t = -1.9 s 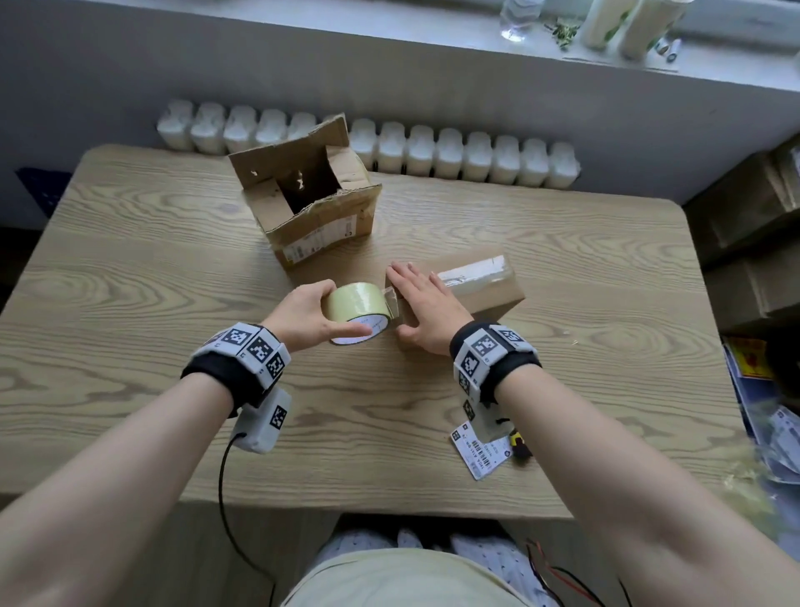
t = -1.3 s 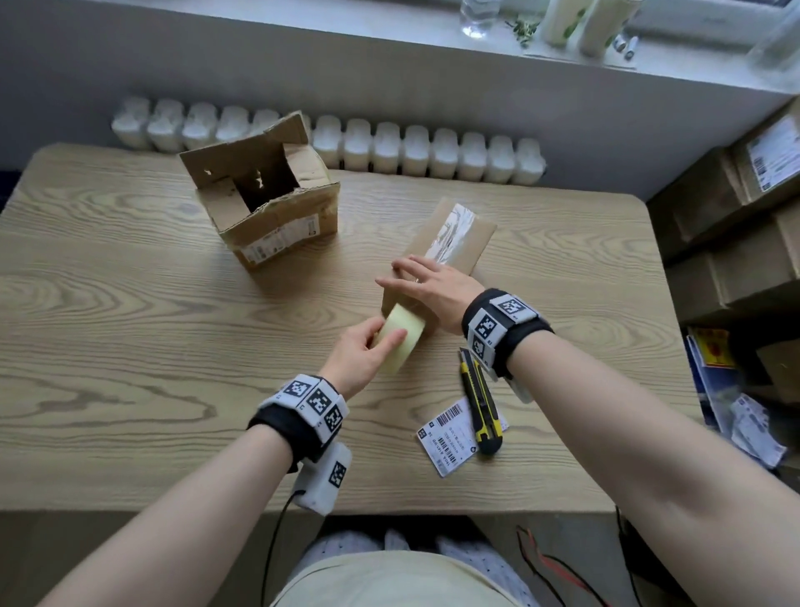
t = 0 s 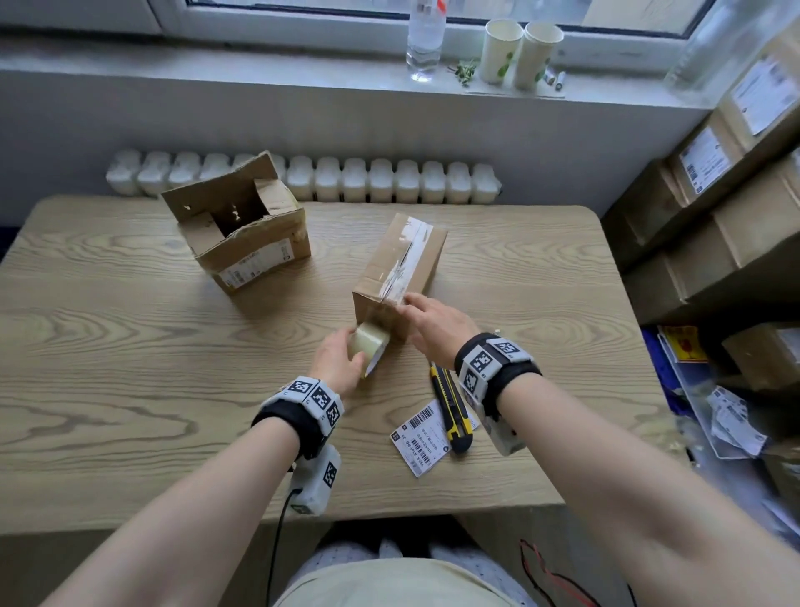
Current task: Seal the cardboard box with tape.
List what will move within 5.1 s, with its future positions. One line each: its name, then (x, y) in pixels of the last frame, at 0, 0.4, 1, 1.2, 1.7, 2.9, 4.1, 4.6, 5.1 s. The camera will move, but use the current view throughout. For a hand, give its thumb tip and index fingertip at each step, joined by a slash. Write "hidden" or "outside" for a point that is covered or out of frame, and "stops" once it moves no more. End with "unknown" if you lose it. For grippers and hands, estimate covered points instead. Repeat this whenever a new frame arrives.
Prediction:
roll of clear packing tape: (369, 347) (365, 349) (365, 349) (365, 349) (369, 347) (378, 353) (374, 363) (372, 372) (356, 383)
yellow and black utility knife: (450, 404) (450, 404) (449, 398) (450, 402) (454, 363) (393, 327) (436, 336) (443, 367) (419, 388)
left hand: (362, 352)/(355, 327) (397, 391)/(396, 379) (414, 420)/(415, 411) (402, 403)/(403, 399) (358, 343)/(346, 327) (366, 327)/(367, 331) (366, 330)/(366, 338) (380, 337)/(362, 343) (353, 365)/(353, 355)
right hand: (414, 333)/(396, 301) (439, 379)/(435, 357) (446, 416)/(463, 388) (447, 420)/(460, 397) (455, 383)/(460, 368) (435, 342)/(417, 331) (477, 357)/(460, 342) (470, 383)/(453, 367) (432, 404)/(432, 384)

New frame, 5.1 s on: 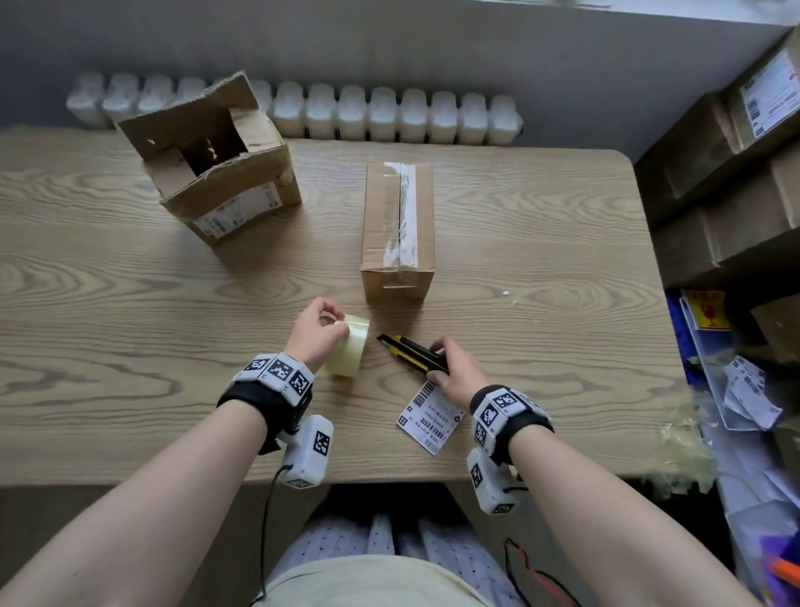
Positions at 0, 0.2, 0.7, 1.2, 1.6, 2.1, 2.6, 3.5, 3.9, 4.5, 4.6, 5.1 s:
roll of clear packing tape: (349, 347) (346, 349) (338, 334) (340, 336) (350, 341) (358, 334) (366, 326) (347, 318) (316, 316) (338, 291) stops
left hand: (344, 329)/(344, 318) (343, 331)/(345, 317) (340, 317)/(339, 302) (338, 320)/(341, 306) (349, 324)/(352, 311) (354, 318)/(359, 305) (377, 301)/(377, 285) (364, 302)/(344, 322) (348, 287)/(316, 306) (367, 255)/(335, 282) (369, 256)/(332, 277) (369, 259)/(333, 283)
right hand: (430, 370)/(431, 349) (428, 369)/(429, 349) (416, 279)/(420, 271) (388, 279)/(378, 251) (401, 290)/(378, 252) (437, 282)/(390, 244) (383, 291)/(382, 287) (410, 269)/(409, 283) (436, 268)/(432, 280) (445, 259)/(448, 274) (445, 259)/(448, 276) (442, 265)/(445, 280)

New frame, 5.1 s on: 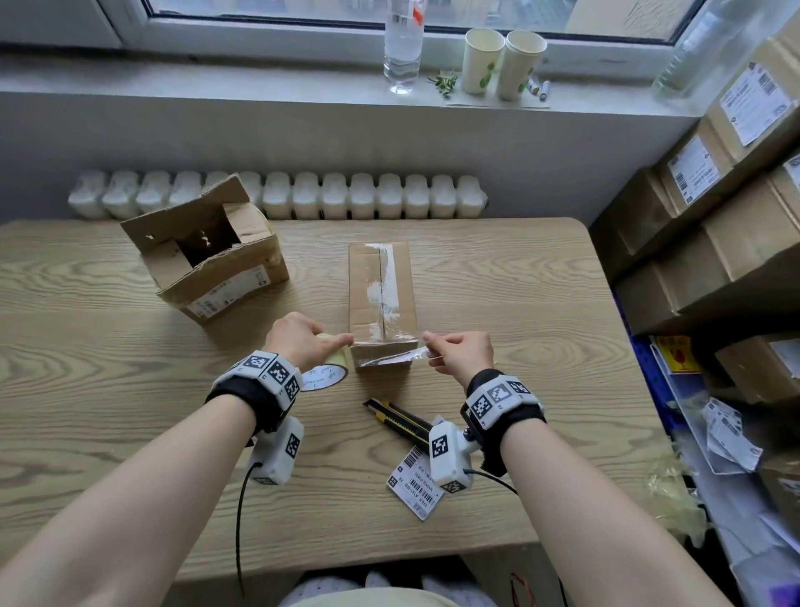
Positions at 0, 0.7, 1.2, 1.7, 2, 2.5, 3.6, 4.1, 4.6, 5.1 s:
roll of clear packing tape: (324, 367) (335, 376) (335, 374) (327, 376) (320, 377) (333, 380) (328, 386) (332, 386) (339, 390) (345, 391)
yellow and black utility knife: (401, 422) (401, 422) (401, 422) (401, 422) (401, 422) (401, 422) (387, 427) (382, 385) (372, 378) (370, 370)
left hand: (354, 334)/(321, 358) (367, 338)/(332, 359) (341, 351)/(342, 350) (343, 348)/(338, 353) (342, 355)/(340, 344) (351, 358)/(352, 349) (339, 358)/(349, 354) (350, 347)/(346, 351) (354, 348)/(349, 352) (357, 347)/(353, 350)
right hand: (423, 334)/(426, 349) (435, 315)/(431, 314) (374, 381)/(364, 329) (387, 374)/(366, 329) (396, 377)/(372, 328) (405, 373)/(376, 327) (400, 442)/(410, 426) (381, 401)/(396, 386) (375, 393)/(388, 371) (395, 399)/(384, 375)

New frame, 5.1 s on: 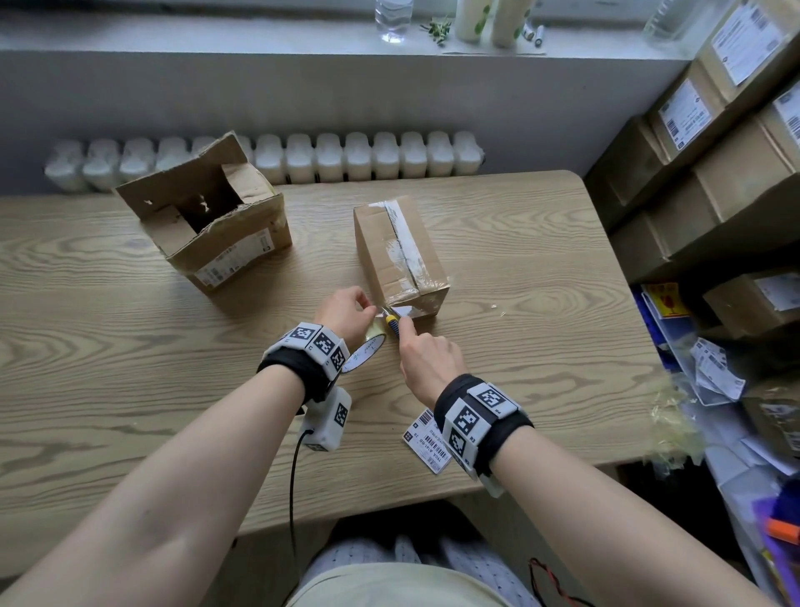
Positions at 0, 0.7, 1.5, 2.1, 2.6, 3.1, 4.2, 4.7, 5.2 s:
roll of clear packing tape: (365, 347) (355, 353) (345, 361) (332, 382) (325, 379) (316, 361) (318, 369) stops
yellow and black utility knife: (392, 322) (412, 360) (403, 387) hidden hidden (408, 395) stops
left hand: (374, 303)/(369, 307) (362, 315)/(356, 319) (354, 357)/(353, 339) (348, 380)/(346, 354) (331, 397)/(334, 376) (335, 385)/(336, 372) (413, 317)/(395, 304) (406, 311)/(383, 298) (395, 304)/(385, 289)
right hand: (418, 348)/(405, 327) (421, 376)/(427, 363) (405, 382)/(407, 371) (350, 356)/(357, 365) (339, 372)/(349, 388) (362, 370)/(371, 369) (471, 322)/(463, 276) (455, 329)/(447, 280) (462, 315)/(450, 269)

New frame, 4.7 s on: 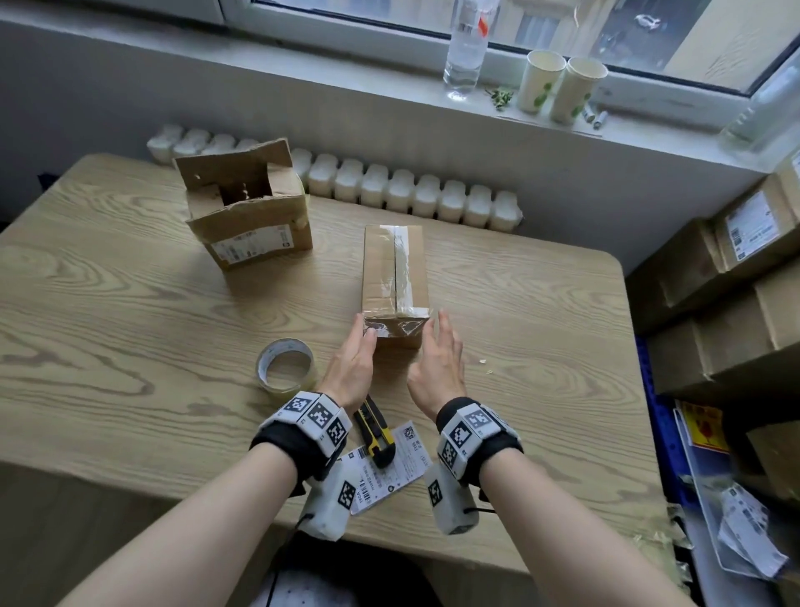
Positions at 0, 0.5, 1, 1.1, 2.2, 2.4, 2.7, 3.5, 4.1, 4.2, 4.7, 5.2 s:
closed narrow cardboard box: (395, 284) (395, 284) (395, 284) (395, 284) (395, 284) (395, 284) (394, 279) (395, 279) (394, 277) (394, 277) (391, 260) (387, 291)
left hand: (371, 328)/(360, 312) (364, 318)/(364, 304) (369, 328)/(360, 306) (374, 330)/(365, 310) (367, 327)/(365, 313) (370, 324)/(365, 316) (370, 325)/(363, 321) (370, 324)/(363, 322) (364, 327)/(365, 305) (344, 322)/(366, 288) (356, 299)/(403, 271) (351, 283)/(389, 256)
right hand: (422, 364)/(430, 315) (431, 352)/(434, 304) (431, 358)/(434, 308) (431, 350)/(432, 306) (424, 324)/(428, 324) (419, 329)/(428, 324) (406, 329)/(425, 316) (421, 327)/(432, 323) (417, 331)/(421, 303) (395, 328)/(411, 284) (353, 308)/(432, 280) (385, 342)/(430, 279)

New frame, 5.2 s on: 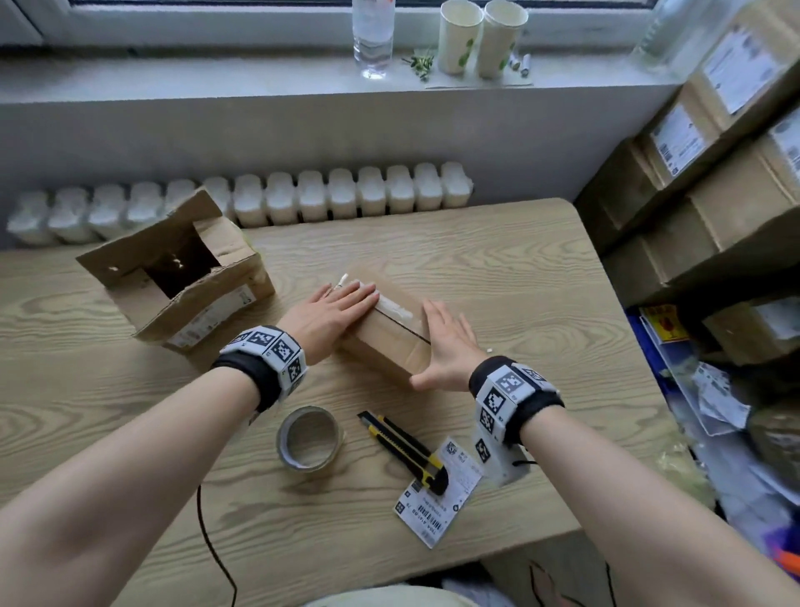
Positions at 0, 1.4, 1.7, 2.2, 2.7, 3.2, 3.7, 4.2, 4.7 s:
roll of clear packing tape: (310, 439) (310, 439) (310, 439) (318, 444) (326, 449) (304, 445) (314, 410) (369, 382) (382, 383)
closed narrow cardboard box: (388, 325) (407, 313) (414, 298) stops
left hand: (345, 329)/(376, 287) (374, 353)/(384, 333) (388, 342)/(384, 310) (377, 348)/(371, 329) (342, 439)/(327, 445) (306, 464)/(318, 453) (308, 407)/(313, 395) (347, 365)/(358, 360) (385, 342)/(363, 363)
right hand: (407, 381)/(426, 297) (433, 362)/(437, 327) (457, 343)/(446, 303) (451, 326)/(443, 308) (381, 417)/(376, 404) (353, 436)/(346, 416) (348, 372)/(352, 370) (386, 328)/(387, 337) (427, 328)/(431, 330)

